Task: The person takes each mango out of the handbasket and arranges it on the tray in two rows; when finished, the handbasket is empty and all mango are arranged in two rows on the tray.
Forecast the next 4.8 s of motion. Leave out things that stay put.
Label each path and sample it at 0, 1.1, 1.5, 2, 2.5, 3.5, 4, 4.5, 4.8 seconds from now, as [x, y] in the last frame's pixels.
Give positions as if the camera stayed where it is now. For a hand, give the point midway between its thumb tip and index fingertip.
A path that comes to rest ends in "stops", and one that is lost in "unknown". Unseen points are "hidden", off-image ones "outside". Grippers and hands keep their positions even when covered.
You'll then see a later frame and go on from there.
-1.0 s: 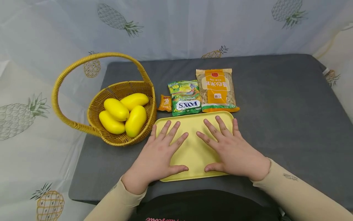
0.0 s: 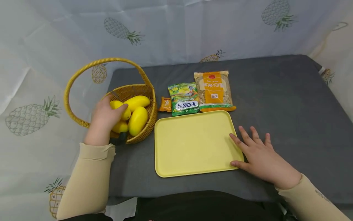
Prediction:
yellow mango: [121, 109] [129, 104] [153, 125] [166, 132] [167, 133] [165, 130] [164, 132] stops
left hand: [115, 98] [125, 104] [149, 127] [164, 134] [166, 134] [159, 131] [156, 134] [156, 134] [148, 130]

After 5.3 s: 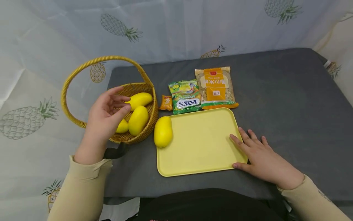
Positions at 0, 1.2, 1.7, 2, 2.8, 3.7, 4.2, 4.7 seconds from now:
yellow mango: [139, 100] [139, 101] [140, 99] [138, 96] [136, 94] [183, 120] [197, 122] [199, 124]
left hand: [126, 96] [132, 91] [135, 93] [132, 90] [129, 95] [179, 121] [196, 123] [198, 124]

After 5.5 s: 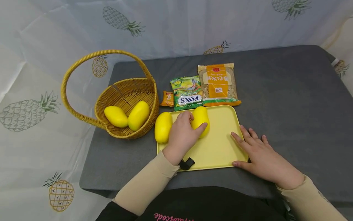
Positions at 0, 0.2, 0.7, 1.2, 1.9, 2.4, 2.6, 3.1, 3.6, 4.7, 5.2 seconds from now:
yellow mango: [138, 115] [138, 115] [138, 115] [138, 115] [138, 115] [138, 115] [138, 115] [138, 115] [139, 116] [135, 106] [137, 104]
left hand: [200, 124] [199, 125] [196, 123] [180, 119] [137, 97] [132, 92] [132, 93] [137, 101] [141, 106] [133, 95] [133, 93]

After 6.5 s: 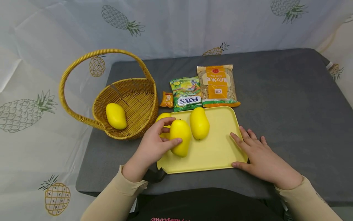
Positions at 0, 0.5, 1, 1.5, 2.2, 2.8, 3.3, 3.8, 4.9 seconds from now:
yellow mango: [180, 138] [185, 145] [185, 149] [185, 152] stops
left hand: [178, 130] [184, 139] [183, 140] [182, 142] [181, 141] [176, 141] [152, 130] [119, 102] [108, 91]

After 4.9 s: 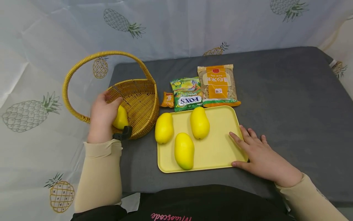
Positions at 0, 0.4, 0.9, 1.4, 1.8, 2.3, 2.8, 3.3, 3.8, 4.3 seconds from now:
yellow mango: [120, 117] [122, 119] [124, 117] [124, 114] [123, 109] [127, 104] [155, 107] [195, 126] [220, 141] [223, 145]
left hand: [110, 92] [112, 96] [110, 103] [116, 105] [117, 98] [121, 94] [151, 99] [196, 120] [223, 137] [226, 139]

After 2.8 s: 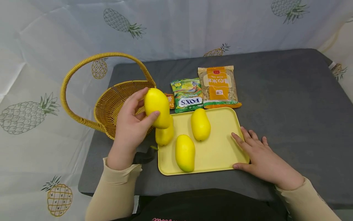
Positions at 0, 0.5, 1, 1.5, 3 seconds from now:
yellow mango: [157, 109] [197, 128] [221, 143] [224, 147] [225, 149]
left hand: [152, 100] [198, 122] [225, 139] [228, 141] [226, 141]

